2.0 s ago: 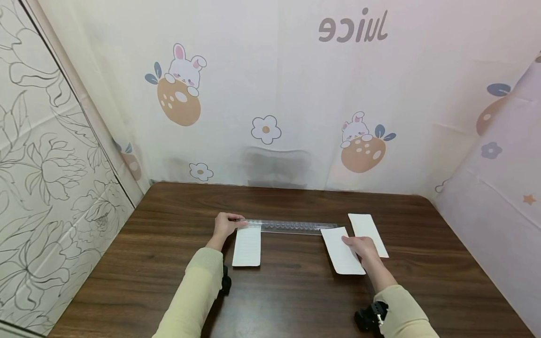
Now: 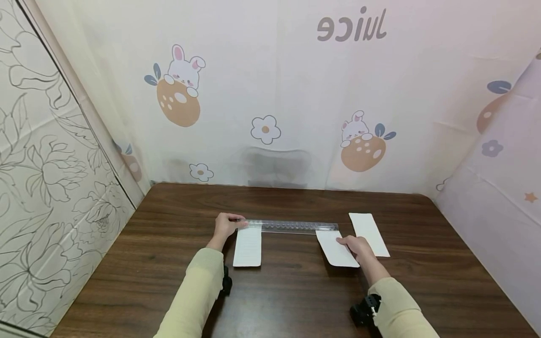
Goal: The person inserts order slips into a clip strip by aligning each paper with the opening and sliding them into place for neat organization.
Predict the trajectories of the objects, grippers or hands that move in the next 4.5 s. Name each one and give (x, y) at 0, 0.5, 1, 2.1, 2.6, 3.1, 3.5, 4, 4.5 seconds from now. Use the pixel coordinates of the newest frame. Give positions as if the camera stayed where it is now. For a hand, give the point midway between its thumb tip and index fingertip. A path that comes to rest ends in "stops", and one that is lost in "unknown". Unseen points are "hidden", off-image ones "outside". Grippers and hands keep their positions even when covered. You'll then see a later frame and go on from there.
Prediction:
white order slip: (336, 249) (335, 245) (333, 244) (328, 243) (326, 242) (324, 243) (321, 242) (318, 242) (314, 243)
right hand: (353, 243) (352, 240) (348, 239) (345, 238) (342, 238) (340, 239) (336, 239) (332, 237) (329, 238)

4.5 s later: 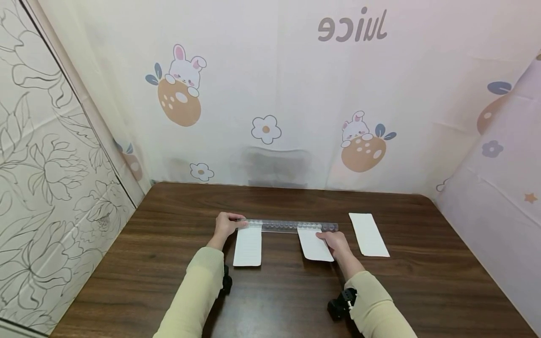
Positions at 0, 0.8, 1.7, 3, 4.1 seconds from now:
white order slip: (314, 242) (308, 242) (302, 241) (292, 240) (284, 240)
right hand: (329, 237) (323, 236) (316, 235) (309, 234) (300, 235)

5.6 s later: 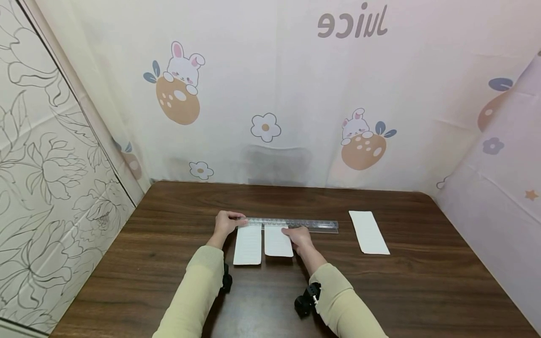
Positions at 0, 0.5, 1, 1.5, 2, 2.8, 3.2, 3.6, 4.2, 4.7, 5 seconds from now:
right hand: (293, 232) (291, 233) (291, 233) (290, 232) (294, 234) (324, 229) (347, 225) (369, 224) (382, 225) (384, 228) (380, 229)

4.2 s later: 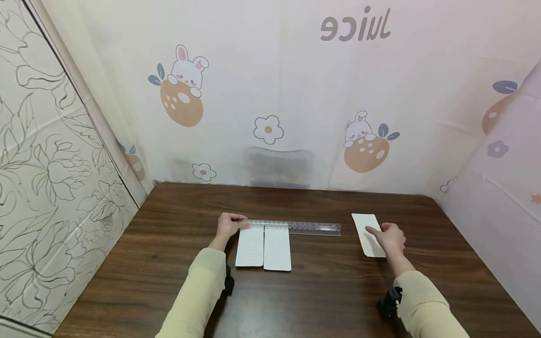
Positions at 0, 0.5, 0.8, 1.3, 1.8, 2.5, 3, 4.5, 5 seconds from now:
white order slip: (371, 235) (371, 235) (371, 235) (370, 235) (369, 234) (372, 232) (374, 232) (360, 241) (350, 247)
right hand: (385, 228) (387, 231) (383, 232) (383, 235) (383, 234) (391, 234) (392, 231) (375, 237) (366, 243)

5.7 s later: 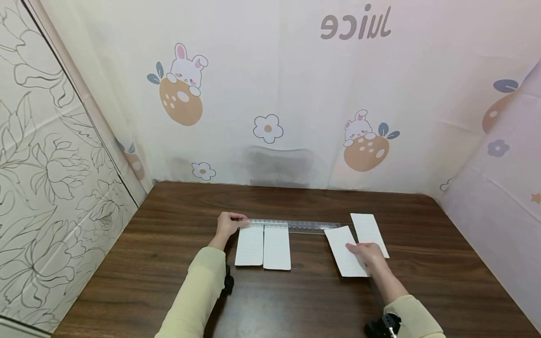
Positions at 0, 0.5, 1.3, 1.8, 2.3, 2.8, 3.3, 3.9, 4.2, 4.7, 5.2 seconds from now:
white order slip: (346, 251) (344, 253) (340, 250) (337, 248) (334, 246) (332, 246) (328, 245) (325, 245) (323, 245) (319, 245) (317, 245)
right hand: (361, 248) (361, 250) (358, 247) (354, 245) (351, 244) (349, 244) (345, 244) (342, 244) (340, 244) (336, 243) (332, 243)

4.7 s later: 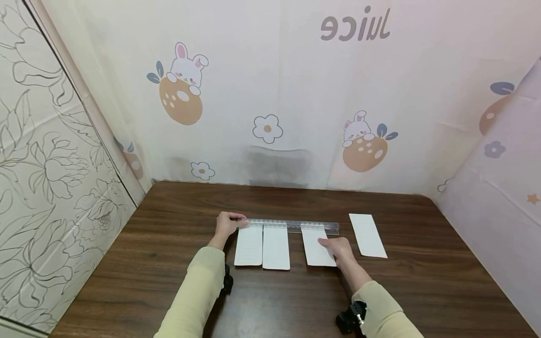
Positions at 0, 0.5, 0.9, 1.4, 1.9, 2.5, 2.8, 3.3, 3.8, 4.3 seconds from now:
white order slip: (318, 245) (315, 245) (313, 244) (309, 244) (306, 244) stops
right hand: (334, 243) (330, 243) (329, 243) (323, 243) (320, 244) (318, 243) (317, 243) (318, 242) (324, 242) (341, 238)

